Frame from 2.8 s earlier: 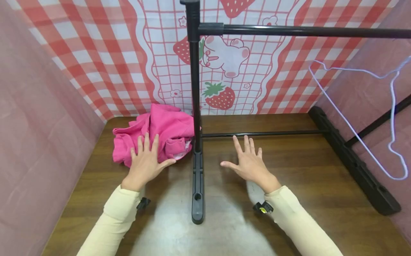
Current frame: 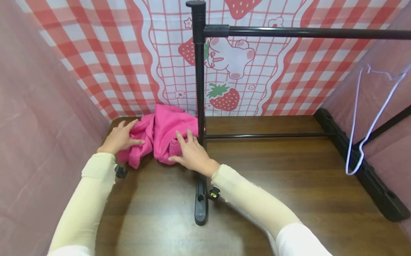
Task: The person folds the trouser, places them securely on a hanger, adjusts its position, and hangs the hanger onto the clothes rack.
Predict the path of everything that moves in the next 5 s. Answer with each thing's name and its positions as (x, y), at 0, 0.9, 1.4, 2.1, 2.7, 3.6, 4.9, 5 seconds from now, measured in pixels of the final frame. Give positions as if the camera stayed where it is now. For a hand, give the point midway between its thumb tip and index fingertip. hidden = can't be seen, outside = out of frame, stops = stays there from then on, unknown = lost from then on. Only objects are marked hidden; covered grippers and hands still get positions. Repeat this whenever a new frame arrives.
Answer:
pink trousers: (162, 134) (162, 134) (162, 135) (161, 135) (161, 134) (156, 140) (186, 173) (185, 173)
left hand: (146, 131) (149, 134) (154, 133) (153, 139) (151, 137) (141, 137) (177, 166) (177, 166)
right hand: (177, 145) (180, 146) (180, 147) (181, 147) (181, 144) (171, 148) (215, 181) (215, 183)

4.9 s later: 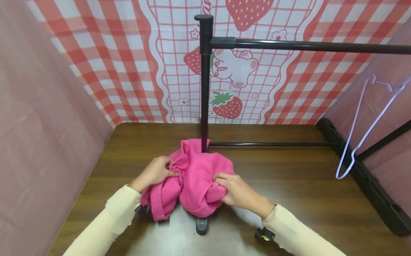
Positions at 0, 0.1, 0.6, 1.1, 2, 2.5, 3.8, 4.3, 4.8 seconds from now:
pink trousers: (189, 180) (188, 180) (188, 179) (190, 180) (190, 181) (190, 183) (204, 184) (204, 185) (207, 181)
left hand: (179, 172) (180, 172) (179, 172) (172, 168) (168, 175) (167, 175) (166, 177) (161, 176) (158, 175)
right hand: (218, 188) (218, 190) (220, 187) (224, 181) (224, 163) (227, 174) (278, 187) (273, 186) (283, 173)

